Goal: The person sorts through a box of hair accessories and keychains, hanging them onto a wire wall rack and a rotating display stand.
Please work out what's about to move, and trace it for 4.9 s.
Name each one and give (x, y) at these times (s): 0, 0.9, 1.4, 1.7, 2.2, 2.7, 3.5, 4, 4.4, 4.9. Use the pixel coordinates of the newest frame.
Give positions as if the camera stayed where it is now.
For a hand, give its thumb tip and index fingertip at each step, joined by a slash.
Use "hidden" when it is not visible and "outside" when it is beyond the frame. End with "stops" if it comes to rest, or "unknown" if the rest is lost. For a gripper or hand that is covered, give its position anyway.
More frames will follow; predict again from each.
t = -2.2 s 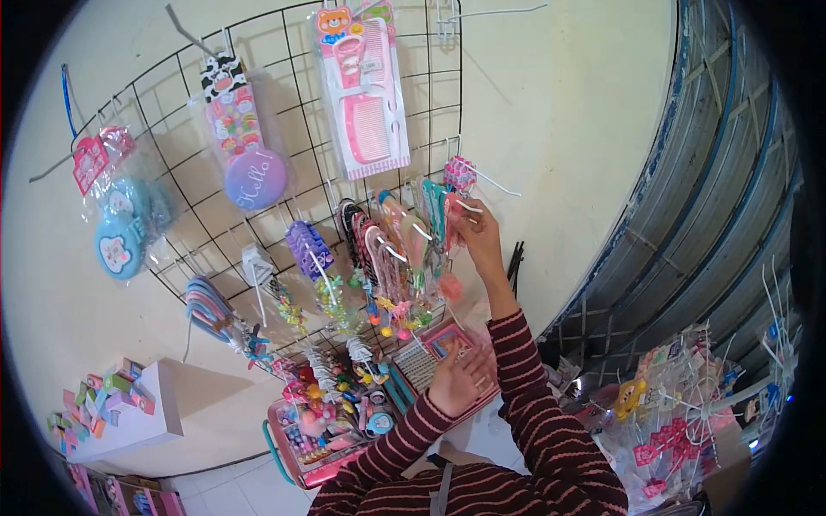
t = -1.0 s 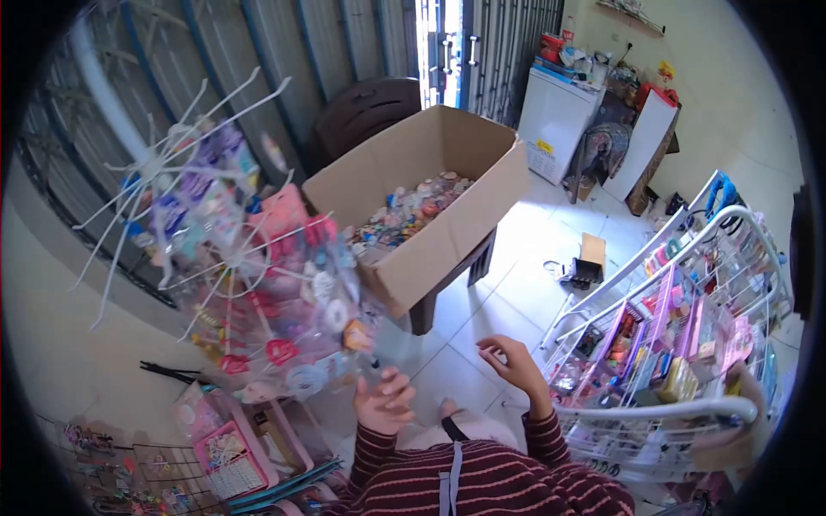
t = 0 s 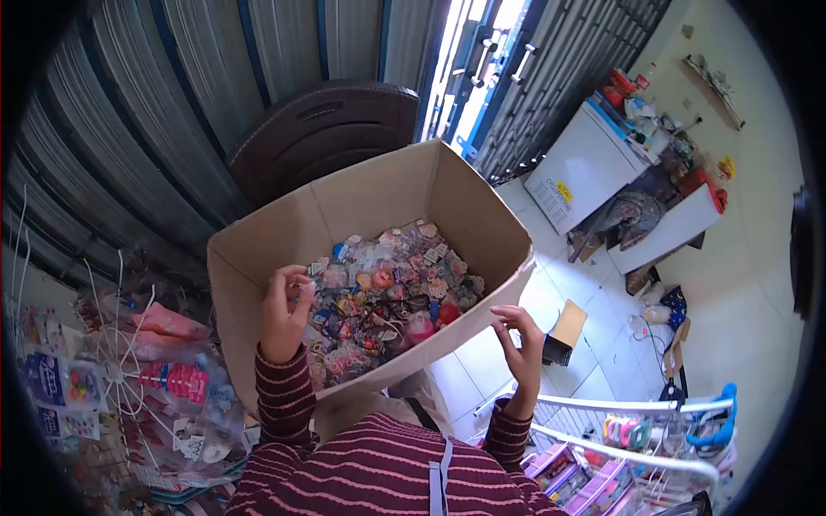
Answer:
blue-topped packet of black-and-white clips: hidden hidden (351, 235) (349, 208) (279, 290) outside outside hidden hidden hidden
blue-tagged accessory with yellow charm: hidden hidden hidden (331, 273) (293, 418) outside outside outside (160, 510) (155, 505)
left hand: (305, 281)/(300, 271) (362, 292)/(342, 295) (357, 291)/(352, 299) (345, 273)/(338, 275) (273, 436)/(269, 418) outside outside outside (155, 510)/(154, 503) (149, 505)/(149, 499)
right hand: (499, 322)/(500, 309) (346, 251)/(332, 240) (355, 237)/(352, 233) (348, 207)/(346, 210) (284, 277)/(263, 275) outside outside unknown

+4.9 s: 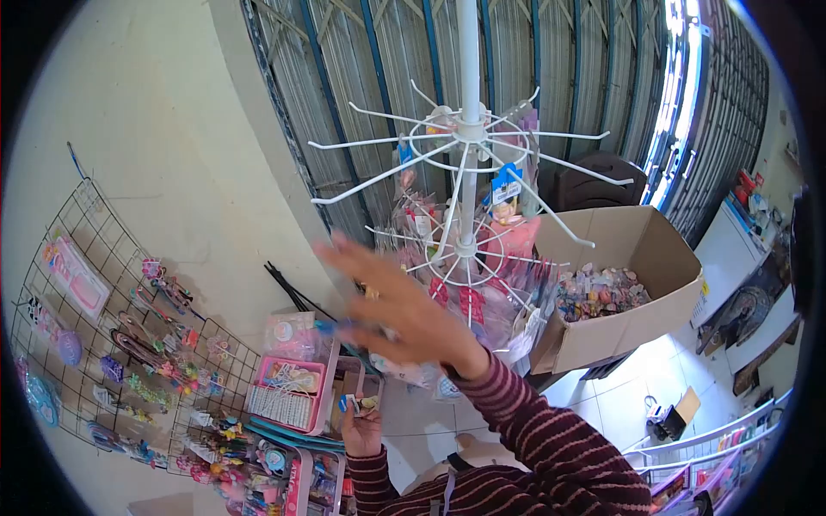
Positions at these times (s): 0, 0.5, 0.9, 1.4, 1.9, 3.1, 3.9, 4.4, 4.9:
blue-topped packet of black-and-white clips: (332, 330) (328, 260) (450, 293) (476, 282) (496, 290) (390, 183) stops
blue-tagged accessory with yellow charm: (357, 405) (349, 413) (350, 417) (362, 410) (359, 409) (318, 451) (634, 226) (621, 196) (630, 218)
white rotating display stand: (471, 128) (469, 131) (469, 133) (470, 132) (470, 132) (470, 132) (478, 130) (455, 135) (448, 134)
left hand: (345, 403)/(355, 395) (337, 411)/(346, 401) (337, 414)/(348, 406) (350, 406)/(360, 398) (346, 404)/(359, 396) (311, 450)/(315, 442) (543, 256)/(524, 219) (320, 215)/(337, 196) (306, 186)/(320, 177)
right hand: (349, 330)/(348, 315) (330, 269)/(340, 260) (449, 305)/(462, 289) (487, 280)/(496, 279) (506, 284)/(507, 277) (335, 451)/(322, 433) (643, 221)/(639, 215) (624, 193)/(619, 181) (628, 217)/(622, 202)

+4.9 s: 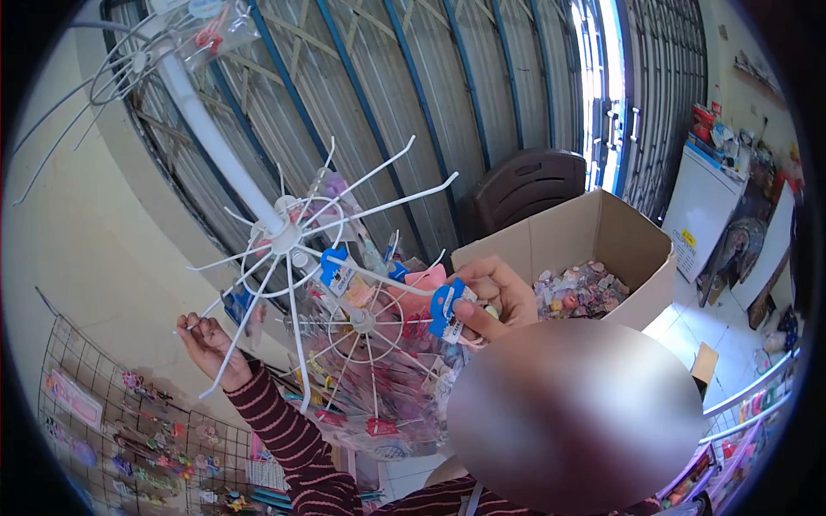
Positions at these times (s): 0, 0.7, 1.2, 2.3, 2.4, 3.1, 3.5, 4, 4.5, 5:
blue-tagged accessory with yellow charm: (452, 313) (357, 302) stops
red braided hair tie with blue charm: hidden hidden hidden (525, 324) (525, 322) (533, 272) (527, 230) (551, 335) (444, 449) outside
white-carded hair tie with green charm: hidden hidden hidden hidden hidden (521, 293) (518, 231) (542, 336) (487, 434) outside
left hand: (176, 330)/(184, 319) (220, 375)/(215, 350) (432, 443)/(461, 446) (534, 340)/(530, 340) (533, 340)/(529, 341) (534, 295)/(529, 293) (530, 271)/(513, 264) (524, 354)/(496, 329) (456, 438)/(433, 444) outside
right hand: (459, 306)/(456, 279) (399, 340)/(391, 329) (542, 216)/(537, 214) (515, 313)/(509, 307) (513, 312)/(509, 305) (518, 300)/(517, 299) (530, 236)/(526, 233) (578, 305)/(566, 309) (542, 413)/(511, 425) outside

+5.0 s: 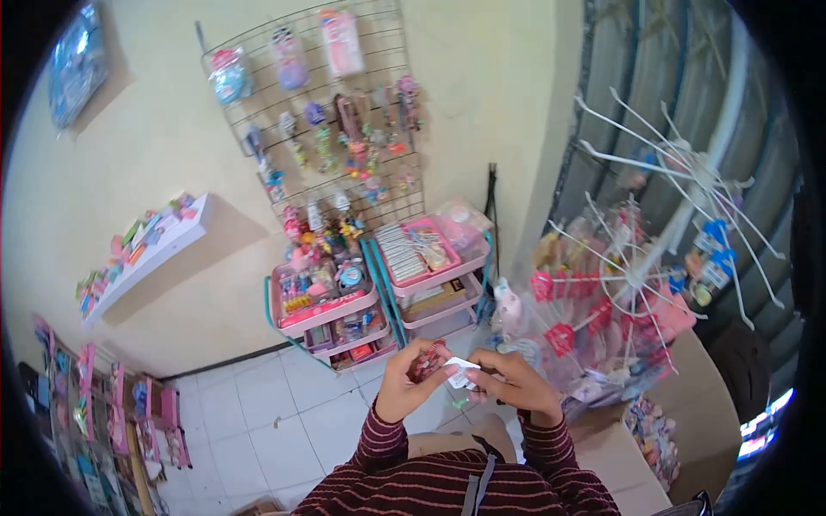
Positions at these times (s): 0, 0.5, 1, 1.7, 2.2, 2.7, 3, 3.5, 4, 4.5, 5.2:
red braided hair tie with blue charm: (427, 365) (280, 300) (241, 176) (295, 140) (343, 101) (346, 114) (352, 114) hidden hidden hidden hidden
white-carded hair tie with green charm: (460, 381) (335, 228) (287, 136) (289, 128) (289, 128) (289, 128) (289, 128) hidden hidden hidden hidden
left hand: (455, 372)/(448, 357) (274, 306)/(287, 300) (235, 187)/(244, 181) (292, 148)/(293, 147) (343, 109)/(344, 112) (340, 115)/(341, 118) (353, 163)/(350, 160) (422, 276)/(425, 261) (658, 426)/(656, 414) (691, 414)/(689, 401) (659, 409)/(654, 404)
right hand: (468, 381)/(466, 380) (339, 217)/(335, 223) (288, 128)/(285, 134) (302, 160)/(303, 155) (355, 120)/(347, 123) (356, 130)/(361, 124) (371, 228)/(376, 218) (482, 366)/(479, 357) (643, 474)/(648, 468) (706, 419)/(705, 420) (669, 428)/(671, 424)

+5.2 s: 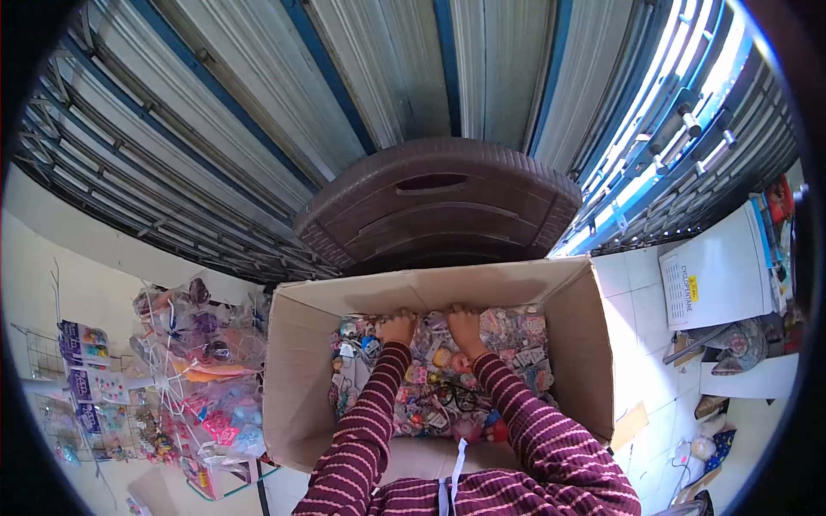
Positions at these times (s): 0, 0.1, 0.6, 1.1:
small white-carded hair accessory: hidden hidden (321, 325) outside
small pink-carded hair accessory: hidden hidden (355, 357) (153, 507)
left hand: (412, 317)/(402, 315) (406, 319)/(400, 321) (302, 327)/(311, 321) (204, 509)/(205, 506)
right hand: (451, 317)/(450, 310) (450, 314)/(452, 307) (361, 349)/(369, 350) (151, 508)/(149, 503)

